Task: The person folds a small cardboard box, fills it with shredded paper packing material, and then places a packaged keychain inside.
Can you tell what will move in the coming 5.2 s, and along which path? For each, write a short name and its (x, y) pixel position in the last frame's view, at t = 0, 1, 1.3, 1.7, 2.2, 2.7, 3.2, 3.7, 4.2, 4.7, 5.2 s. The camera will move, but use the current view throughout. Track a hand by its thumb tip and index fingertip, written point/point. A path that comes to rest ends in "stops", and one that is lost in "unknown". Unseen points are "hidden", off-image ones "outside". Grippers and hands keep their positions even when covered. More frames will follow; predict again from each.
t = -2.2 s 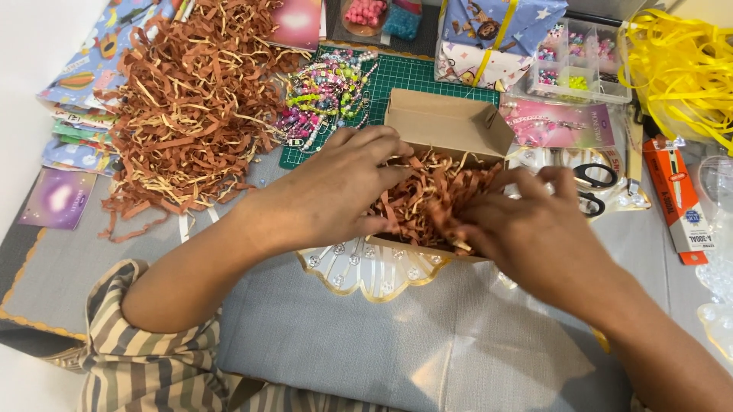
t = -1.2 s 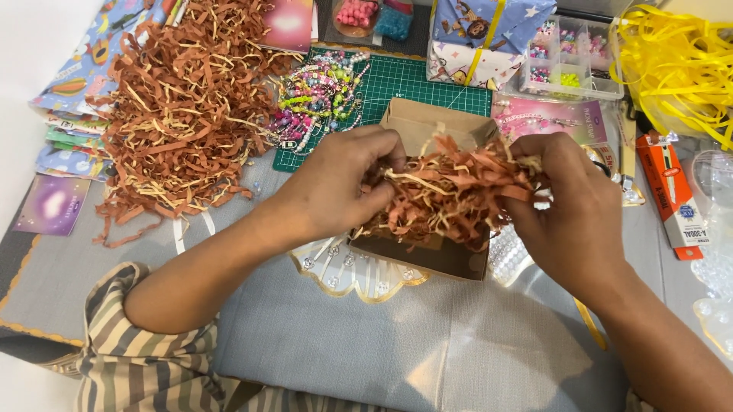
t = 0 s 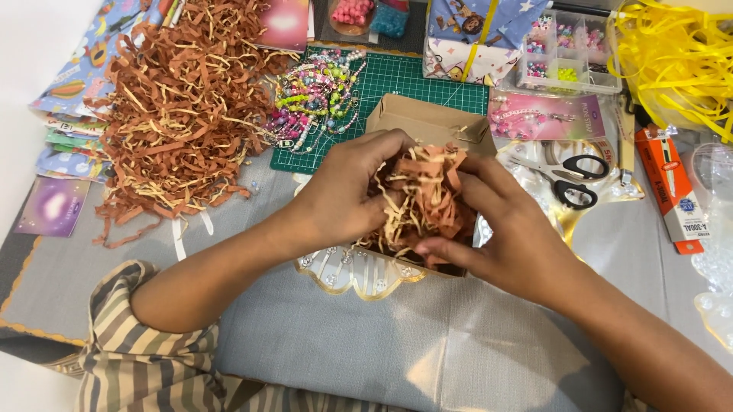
small brown cardboard box: (426, 188) (426, 188) (426, 188) (426, 188) (426, 188) (426, 188) (426, 188) (420, 174) (430, 174) (420, 175) (423, 175)
handful of brown shredded paper: (421, 200) (436, 192) (433, 204) (448, 187) (434, 210) (437, 206) (426, 212) (426, 212) (428, 196) (408, 186) (384, 196)
left hand: (400, 191)/(401, 178) (399, 211)/(425, 137) (390, 191)/(427, 139) (372, 162)/(401, 137) (365, 200)/(389, 163) (433, 272)/(408, 236) (390, 300)/(366, 225) (387, 273)/(335, 167) (397, 263)/(359, 163) (383, 271)/(342, 162) (386, 265)/(345, 167)
right hand: (426, 242)/(438, 179) (469, 220)/(456, 158) (460, 203)/(463, 192) (524, 166)/(528, 154) (503, 241)/(471, 223) (465, 264)/(436, 253) (555, 173)/(546, 157) (504, 202)/(488, 164) (498, 189)/(480, 183) (354, 277)/(332, 212) (392, 218)/(383, 216)

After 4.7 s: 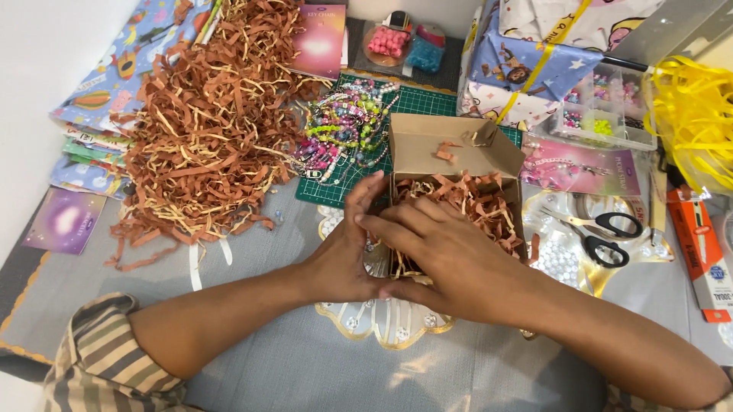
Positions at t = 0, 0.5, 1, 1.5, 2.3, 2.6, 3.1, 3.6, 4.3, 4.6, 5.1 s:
small brown cardboard box: (456, 199) (457, 199) (465, 199) (475, 227) (467, 213) (463, 209) (458, 202) (454, 202) (457, 201) (454, 202) (449, 197)
handful of brown shredded paper: (458, 215) (436, 224) (472, 232) (472, 232) (469, 240) (451, 241) (457, 227) (449, 229) (463, 229) (451, 230) (449, 222)
left hand: (405, 289)/(373, 178) (407, 283)/(377, 183) (418, 290)/(397, 209) (412, 309)/(394, 197) (411, 300)/(392, 193) (410, 296)/(387, 188) (407, 288)/(381, 183) (406, 289)/(381, 184) (403, 290)/(379, 184) (401, 285)/(377, 181) (399, 276)/(376, 177)
right hand: (379, 295)/(362, 228) (420, 238)/(411, 236) (475, 166)/(474, 151) (499, 153)/(483, 166) (471, 198)/(452, 162) (473, 232)/(419, 214) (506, 224)/(480, 199) (485, 228)/(486, 223) (502, 226)/(482, 216) (529, 283)/(516, 237) (557, 248)/(473, 234)

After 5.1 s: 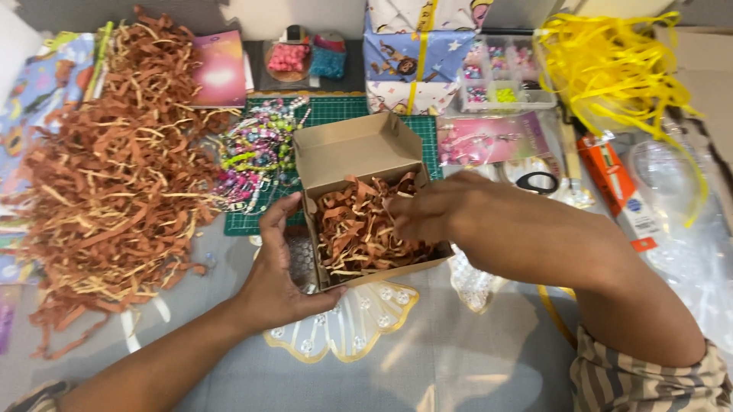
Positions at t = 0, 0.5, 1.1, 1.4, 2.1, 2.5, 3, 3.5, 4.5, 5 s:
handful of brown shredded paper: (373, 227) (386, 228) (366, 228) (374, 226) (371, 237) (388, 233) (387, 230) (381, 235) (381, 229) (381, 229)
keychain in pink packet: (494, 138) (494, 138) (494, 138) (494, 138) (494, 138) (494, 138) (494, 138) (494, 138) (508, 113) (512, 112)
roll of clear tape: (525, 173) (525, 173) (525, 173) (525, 173) (525, 173) (525, 173) (525, 173) (529, 167) (536, 159) (528, 162)
left hand: (344, 289)/(295, 200) (355, 292)/(306, 197) (356, 296)/(307, 198) (358, 295)/(310, 198) (356, 298)/(306, 200) (355, 300)/(306, 200) (357, 298)/(306, 200) (355, 296)/(304, 198) (349, 290)/(299, 197) (349, 290)/(306, 195)
right hand: (476, 227)/(396, 233) (474, 236)/(472, 238) (372, 291)/(366, 279) (389, 265)/(408, 265) (403, 223)/(370, 221) (439, 217)/(430, 219) (431, 234)/(424, 222) (409, 222)/(393, 199) (524, 116)/(508, 107) (562, 114)/(545, 106)

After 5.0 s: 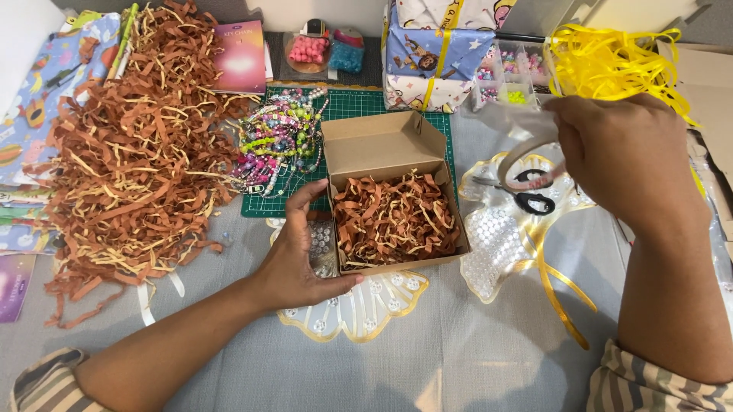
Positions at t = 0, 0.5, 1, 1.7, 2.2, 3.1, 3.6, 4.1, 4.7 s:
keychain in pink packet: (521, 117) (509, 118) (377, 285) (363, 251) (378, 268) (370, 268) (364, 287) (364, 305) (369, 303)
roll of clear tape: (534, 165) (498, 140) (469, 203) (418, 315) (450, 323) (519, 244) stops
left hand: (359, 280)/(323, 184) (346, 292)/(316, 215) (333, 312)/(375, 277) (336, 293)/(361, 245) (341, 311)/(368, 270) (340, 286)/(343, 277) (357, 310)/(361, 270) (347, 298)/(365, 264) (324, 268)/(332, 253)
right hand: (570, 120)/(553, 112) (552, 121)/(517, 117) (392, 326)/(370, 315) (410, 283)/(402, 278) (425, 308)/(420, 302) (512, 200)/(511, 180) (426, 267)/(404, 237) (393, 276)/(376, 259) (401, 253)/(375, 247)

